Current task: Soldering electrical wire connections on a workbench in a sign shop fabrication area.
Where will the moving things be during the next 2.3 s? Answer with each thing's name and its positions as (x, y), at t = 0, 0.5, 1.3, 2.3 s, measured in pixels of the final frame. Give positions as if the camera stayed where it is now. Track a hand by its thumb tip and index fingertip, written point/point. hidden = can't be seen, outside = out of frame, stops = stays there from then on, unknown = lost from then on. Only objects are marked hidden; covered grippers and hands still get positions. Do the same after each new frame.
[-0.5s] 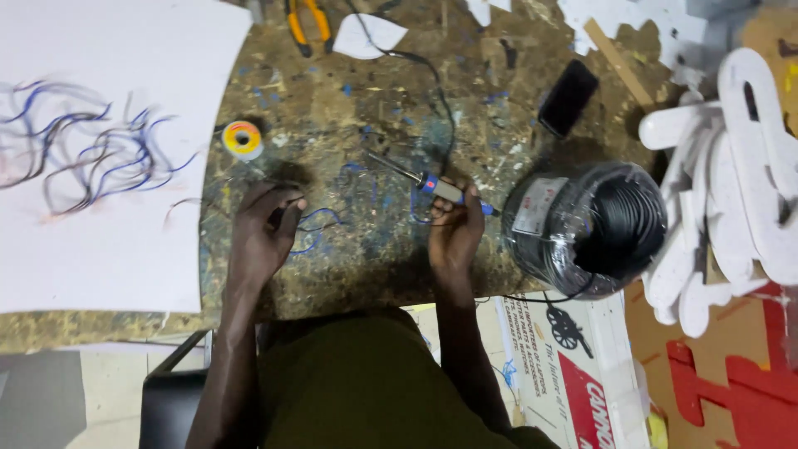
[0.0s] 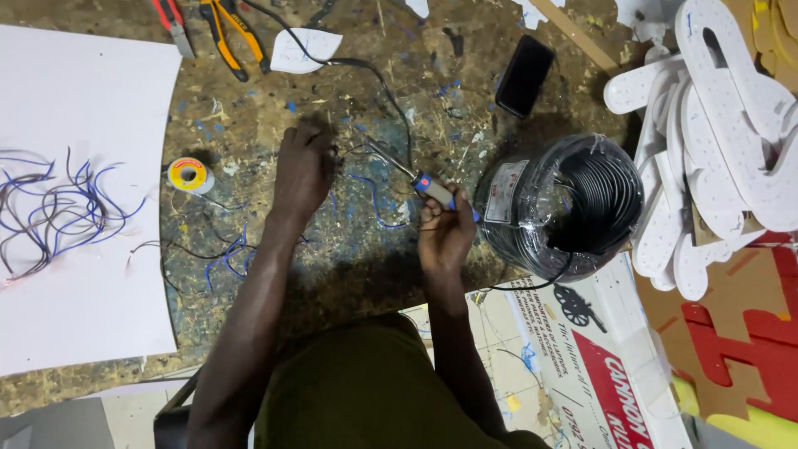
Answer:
blue and grey soldering iron: (428, 186) (414, 180) (339, 201) (332, 201)
short thin dark wire: (350, 151) (229, 167) (228, 209) (221, 206)
left hand: (332, 153)/(334, 147) (212, 176)/(204, 175) (221, 210)/(221, 211) (216, 212)/(219, 213)
right hand: (464, 193)/(454, 190) (453, 184)/(439, 184) (370, 195)/(368, 197) (365, 193)/(362, 196)

